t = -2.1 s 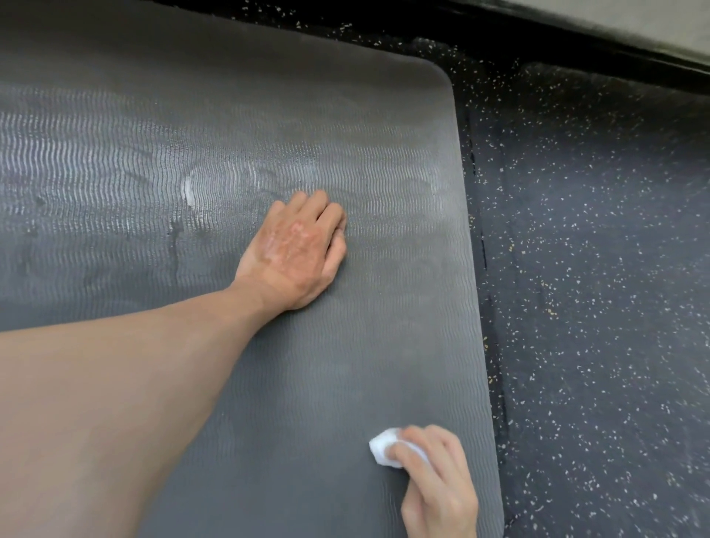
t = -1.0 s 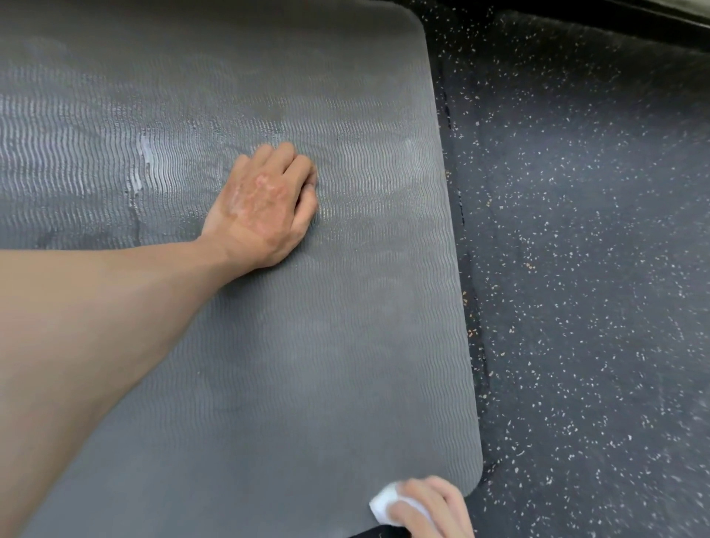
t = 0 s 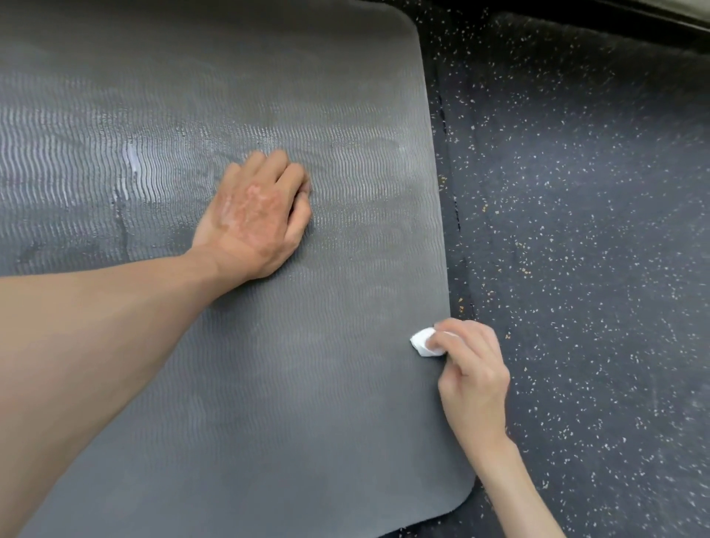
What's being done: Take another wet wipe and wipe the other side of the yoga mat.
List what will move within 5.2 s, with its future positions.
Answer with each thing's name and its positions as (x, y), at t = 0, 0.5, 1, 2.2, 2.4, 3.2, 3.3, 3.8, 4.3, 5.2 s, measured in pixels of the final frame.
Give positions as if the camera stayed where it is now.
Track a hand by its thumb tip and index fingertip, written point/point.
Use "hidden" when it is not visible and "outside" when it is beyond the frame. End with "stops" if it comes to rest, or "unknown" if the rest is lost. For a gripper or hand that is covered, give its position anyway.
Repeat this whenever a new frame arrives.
white wet wipe: (427, 343) (425, 340) (424, 301) (413, 160) (402, 80) (362, 8) (366, 12) (287, 78) (284, 133) (69, 162)
left hand: (303, 188)/(294, 189) (302, 191)/(291, 190) (302, 192)/(290, 194) (301, 193)/(291, 195) (301, 191)/(292, 194) (299, 193)/(291, 195) (300, 192)/(292, 196) (299, 193)/(291, 197) (292, 194)/(284, 211) outside
right hand: (461, 341)/(434, 350) (459, 343)/(430, 345) (452, 303)/(426, 304) (438, 173)/(415, 165) (427, 100)/(402, 85) (387, 25)/(361, 12) (390, 30)/(363, 13) (325, 95)/(295, 86) (319, 147)/(296, 135) (116, 189)/(92, 188)

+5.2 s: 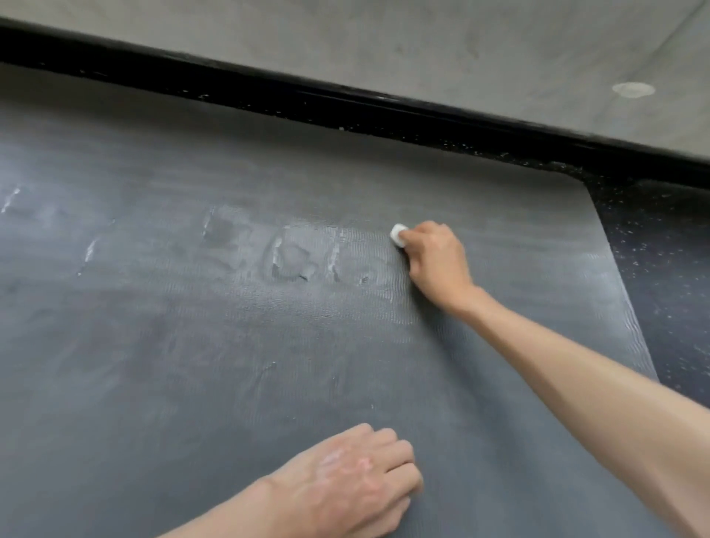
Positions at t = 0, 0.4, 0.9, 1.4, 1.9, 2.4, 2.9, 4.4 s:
white wet wipe: (399, 235) (337, 250) (233, 295) (236, 205) (160, 264) (274, 362) (308, 398) (480, 280)
left hand: (409, 500)/(399, 500) (382, 447)/(375, 444) (293, 351)/(285, 357) (150, 285)/(139, 299) (145, 282)/(135, 300) (151, 288)/(138, 304) (289, 381)/(275, 387) (330, 382)/(310, 389)
right hand: (415, 253)/(405, 250) (360, 272)/(336, 260) (262, 301)/(242, 303) (261, 216)/(248, 213) (187, 273)/(164, 272) (302, 376)/(265, 366) (320, 426)/(289, 398) (495, 304)/(477, 290)

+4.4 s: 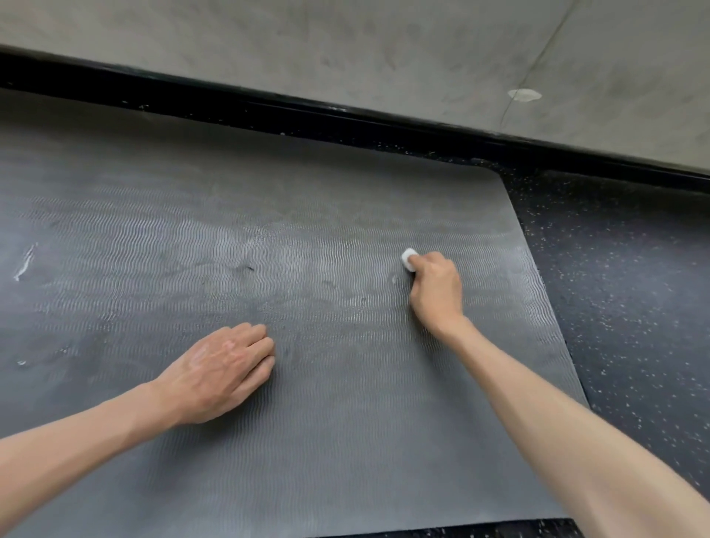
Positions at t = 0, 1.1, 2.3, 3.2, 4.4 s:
white wet wipe: (410, 260) (384, 307) (502, 395) (496, 456) (526, 377)
left hand: (276, 356)/(259, 366) (291, 350)/(275, 362) (345, 371)/(328, 377) (353, 372)/(338, 380) (350, 368)/(331, 378)
right hand: (425, 279)/(409, 268) (402, 325)/(382, 312) (521, 420)/(506, 402) (523, 472)/(504, 461) (552, 397)/(531, 384)

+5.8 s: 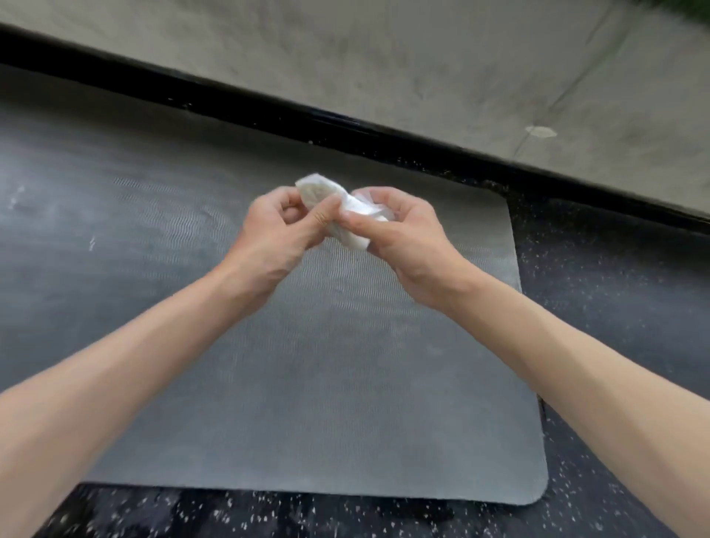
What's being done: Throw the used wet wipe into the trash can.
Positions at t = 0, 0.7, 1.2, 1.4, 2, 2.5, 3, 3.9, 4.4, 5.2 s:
white wet wipe: (342, 211) hidden hidden hidden hidden hidden hidden hidden outside hidden

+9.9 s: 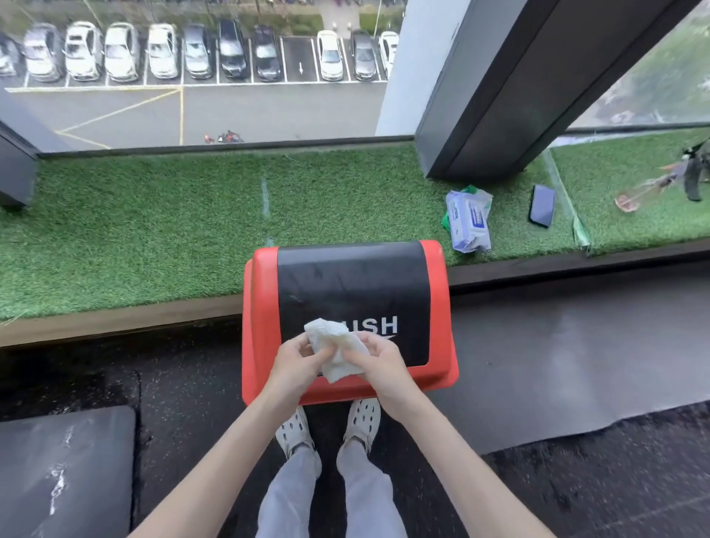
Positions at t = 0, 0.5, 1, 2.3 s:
black PUSH swing flap of the red trash can: (353, 302) (353, 302) (356, 280) (353, 297)
left hand: (338, 340)/(339, 334) (334, 355)/(341, 345) (329, 346)/(334, 334) (336, 320)/(339, 309)
right hand: (337, 344)/(336, 342) (345, 352)/(339, 349) (343, 336)/(340, 337) (363, 331)/(350, 327)

